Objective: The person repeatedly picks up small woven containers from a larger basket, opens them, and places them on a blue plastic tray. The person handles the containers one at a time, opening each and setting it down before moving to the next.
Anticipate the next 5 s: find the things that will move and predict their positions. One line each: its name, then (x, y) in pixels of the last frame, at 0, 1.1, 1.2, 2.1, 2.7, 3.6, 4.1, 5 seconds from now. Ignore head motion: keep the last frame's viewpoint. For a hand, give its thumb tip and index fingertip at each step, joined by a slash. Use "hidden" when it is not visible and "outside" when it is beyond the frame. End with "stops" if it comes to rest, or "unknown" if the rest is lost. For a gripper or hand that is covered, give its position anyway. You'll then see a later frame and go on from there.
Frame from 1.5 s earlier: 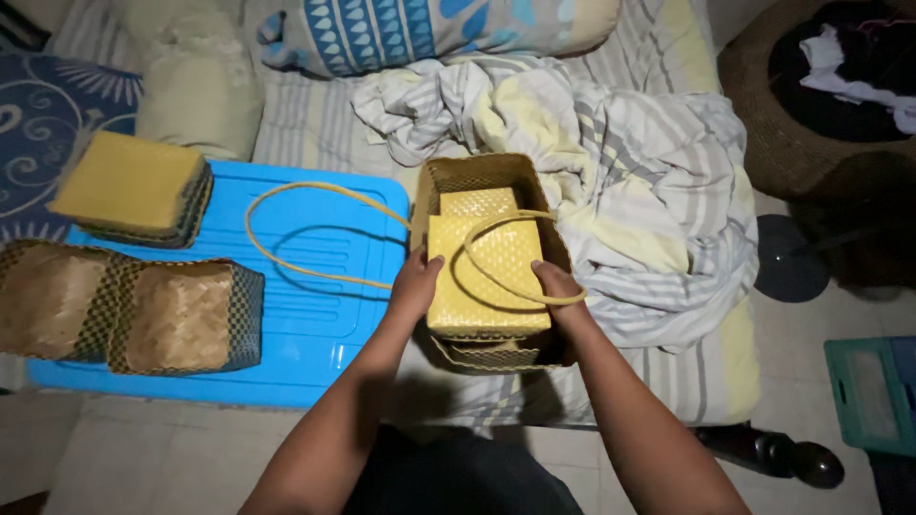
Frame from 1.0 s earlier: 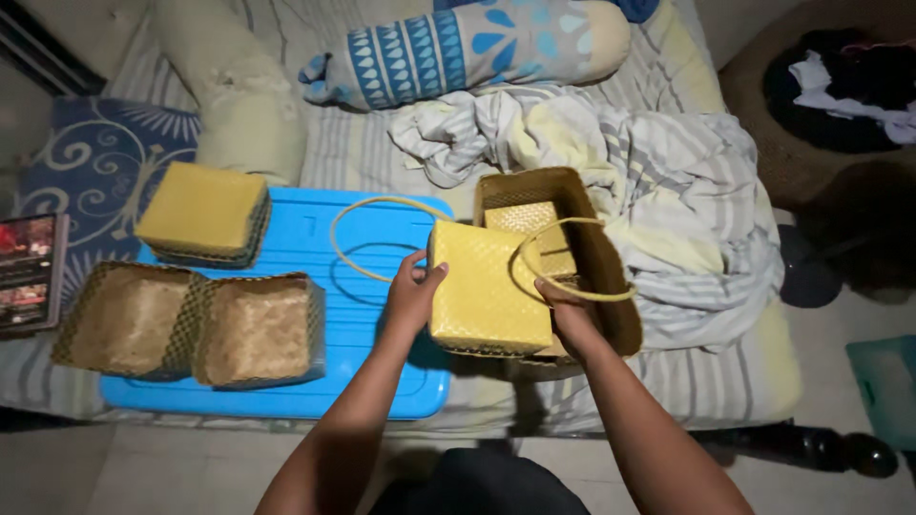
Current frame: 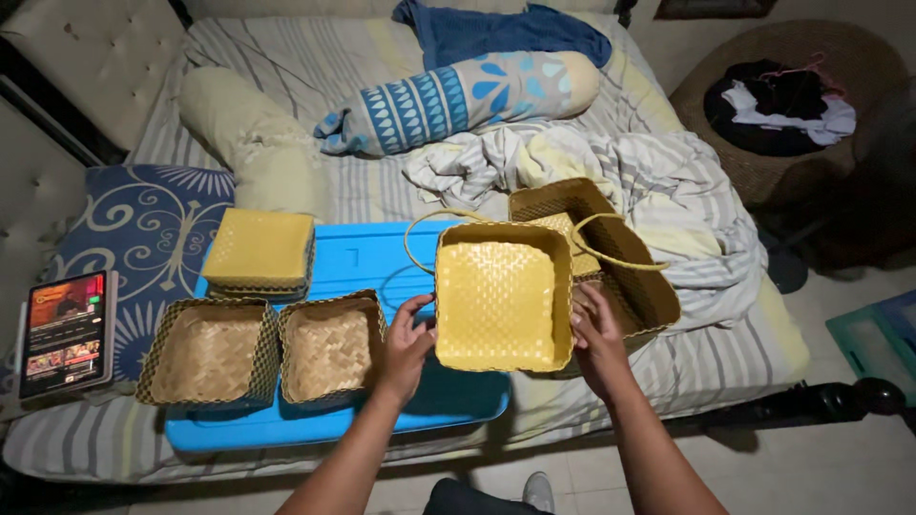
yellow woven square lid: (502, 298) (538, 319) (533, 326) (368, 367) (317, 289) (232, 211) (255, 235) (254, 243)
left hand: (437, 333)/(429, 300) (496, 354)/(482, 333) (496, 369)/(480, 342) (318, 408)/(292, 377) (265, 312)/(242, 282) (182, 211)/(164, 189) (204, 235)/(188, 209) (269, 212)/(286, 181)
right hand: (575, 320)/(578, 292) (599, 315)/(591, 292) (588, 329)/(584, 290) (395, 368)/(392, 341) (348, 287)/(362, 262) (266, 208)/(278, 203) (289, 229)/(307, 221) (303, 194)/(290, 193)

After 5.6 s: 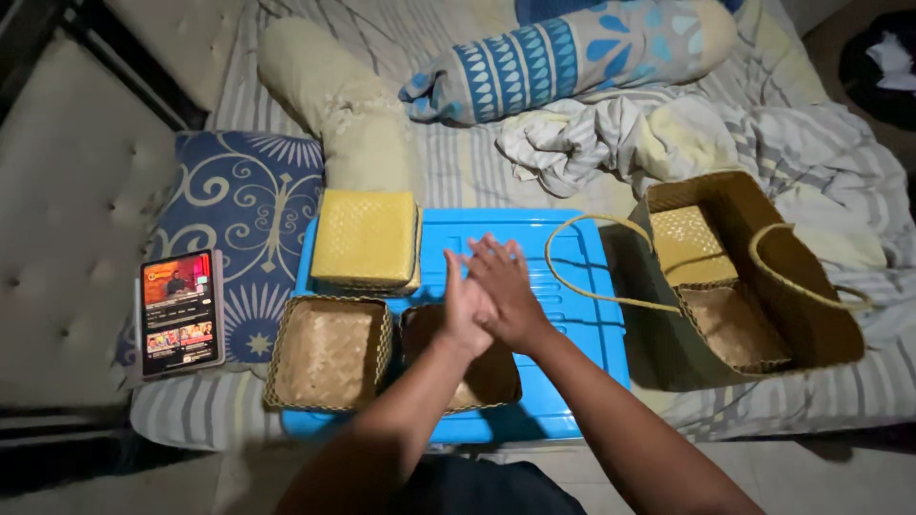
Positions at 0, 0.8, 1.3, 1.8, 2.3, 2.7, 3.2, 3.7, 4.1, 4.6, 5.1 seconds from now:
checkered woven square box: (731, 325) (731, 325) (731, 325) (731, 325) (736, 326) (726, 334) (721, 322) (730, 297) (711, 267) (705, 256) (661, 289)
left hand: (445, 254)/(495, 238) (534, 352)/(561, 335) (725, 355)/(742, 334) (756, 286)/(747, 272) (742, 319)/(732, 306) (733, 357)/(708, 350) (707, 320)/(702, 309) (731, 290)/(712, 282) (727, 261)/(691, 251) (720, 280)/(684, 253) (641, 332)/(602, 287)
right hand: (472, 313)/(466, 254) (524, 432)/(546, 368) (890, 417)/(836, 370) (847, 343)/(819, 311) (768, 324)/(759, 325) (768, 314)/(763, 317) (789, 302)/(790, 303) (803, 303)/(801, 282) (804, 272)/(787, 266) (839, 256)/(801, 239) (805, 321)/(759, 287)

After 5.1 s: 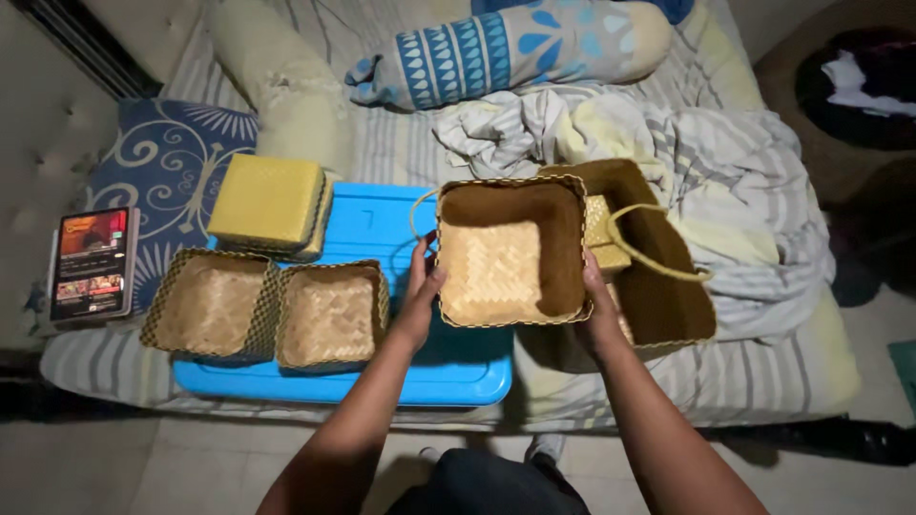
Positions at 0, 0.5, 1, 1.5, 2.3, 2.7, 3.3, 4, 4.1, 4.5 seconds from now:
checkered woven square box: (512, 252) (491, 328) (489, 360) (455, 343) (437, 312) (432, 311) stops
yellow woven square lid: (601, 232) (601, 232) (601, 232) (601, 232) (601, 232) (601, 232) (601, 232) (601, 232) (601, 232) (574, 230)
left hand: (441, 271)/(430, 235) (418, 347)/(402, 299) (435, 372)/(414, 352) (422, 366)/(403, 335) (408, 359)/(420, 353) (404, 359)/(413, 340) (415, 328)/(440, 284) (513, 189)/(547, 188) (551, 192)/(562, 192) (580, 241)/(558, 246)
right hand: (591, 273)/(578, 248) (553, 347)/(553, 309) (548, 374)/(540, 351) (505, 356)/(508, 338) (470, 321)/(475, 303) (470, 315)/(479, 301) (443, 255)/(408, 240) (531, 229)/(540, 191) (569, 222)/(578, 196) (612, 238)/(611, 236)

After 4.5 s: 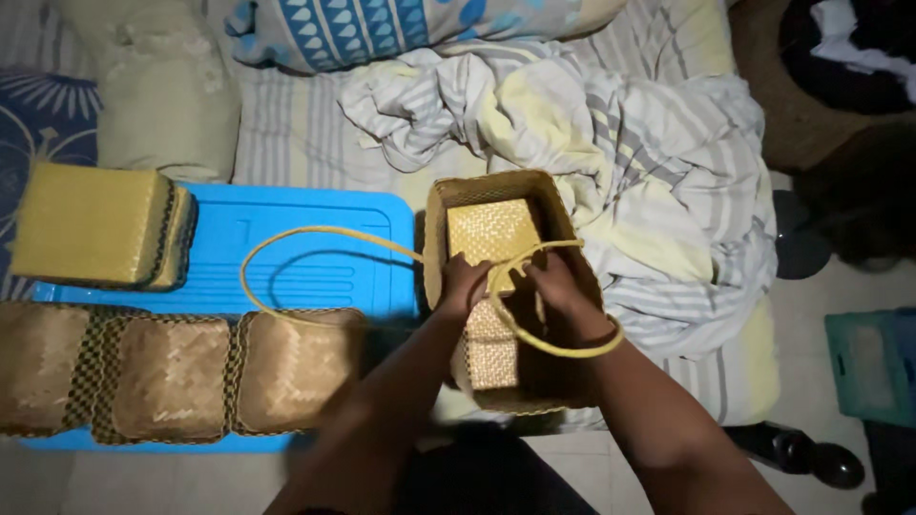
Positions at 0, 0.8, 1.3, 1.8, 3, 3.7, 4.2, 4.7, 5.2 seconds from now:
yellow woven square lid: (494, 239) (496, 259) (509, 246) (500, 240) (200, 231) (191, 193) (265, 209) (236, 203) (155, 168)
checkered woven square box: hidden (505, 302) (526, 299) (500, 327) outside outside outside outside outside
left hand: (491, 265)/(469, 263) (476, 271)/(470, 282) (478, 266)/(482, 259) (438, 255)/(430, 251) (22, 298)/(65, 265) (59, 227)/(87, 225) (188, 228)/(180, 211) (140, 228)/(137, 217) (8, 213)/(38, 197)
right hand: (524, 266)/(527, 258) (536, 263)/(536, 267) (568, 262)/(551, 253) (569, 260)/(557, 248) (213, 303)/(222, 256) (209, 211)/(207, 208) (268, 230)/(283, 245) (237, 242)/(252, 239) (166, 219)/(167, 172)

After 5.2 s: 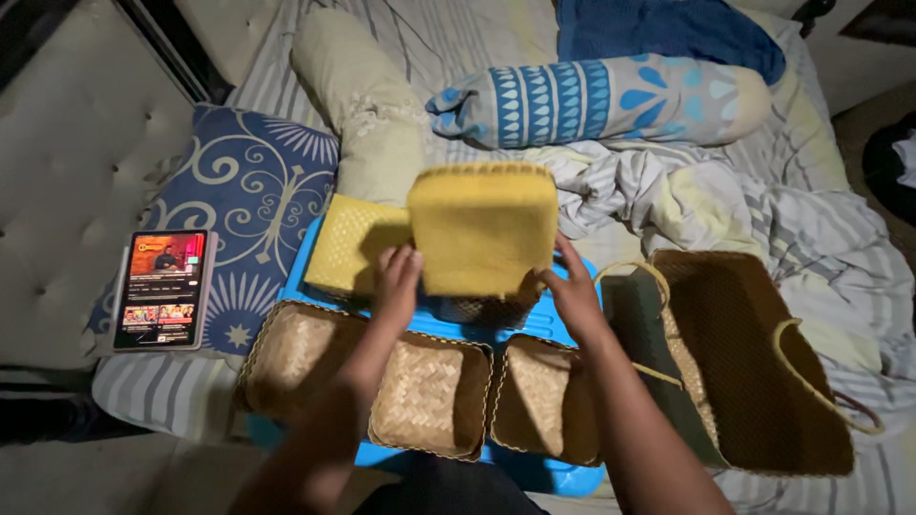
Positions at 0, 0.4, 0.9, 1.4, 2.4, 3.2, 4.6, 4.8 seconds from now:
yellow woven square lid: (482, 232) (463, 276) (455, 292) (449, 251) (368, 236) (360, 238) (371, 244) (371, 244)
left hand: (416, 255)/(413, 244) (406, 310)/(396, 277) (390, 323)/(381, 294) (353, 298)/(354, 270) (313, 251)/(306, 221) (322, 252)/(309, 223) (396, 295)/(393, 244) (415, 330)/(438, 282)
right hand: (546, 274)/(548, 239) (534, 303)/(531, 275) (519, 319)/(520, 289) (516, 284)/(499, 275) (397, 253)/(408, 241) (417, 262)/(432, 250) (413, 252)/(398, 239) (424, 261)/(390, 248)

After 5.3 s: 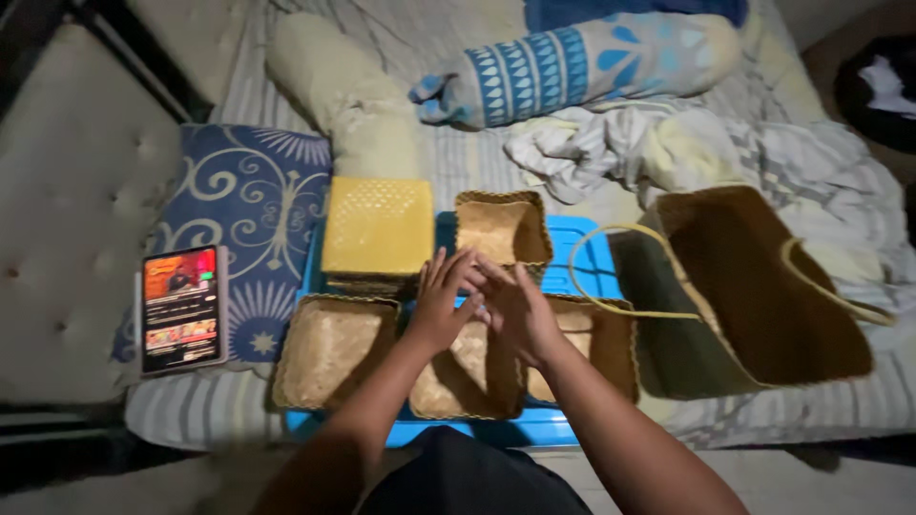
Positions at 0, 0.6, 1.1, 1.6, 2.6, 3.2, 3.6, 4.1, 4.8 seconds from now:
yellow woven square lid: (378, 226) (378, 226) (378, 226) (378, 226) (398, 207) (461, 301) (468, 340) stops
left hand: (483, 296)/(472, 251) (524, 311)/(559, 289) (511, 379)/(546, 354) (356, 307)/(365, 291) (346, 243)/(327, 225) (406, 342)/(386, 306) (423, 382)/(405, 347) stops
right hand: (519, 266)/(472, 257) (561, 404)/(554, 338) (565, 422)/(558, 373) (480, 318)/(476, 286) (443, 235)/(447, 221) (514, 335)/(523, 307) (520, 371)/(526, 343) (514, 369)/(528, 350) (523, 370)/(528, 357)

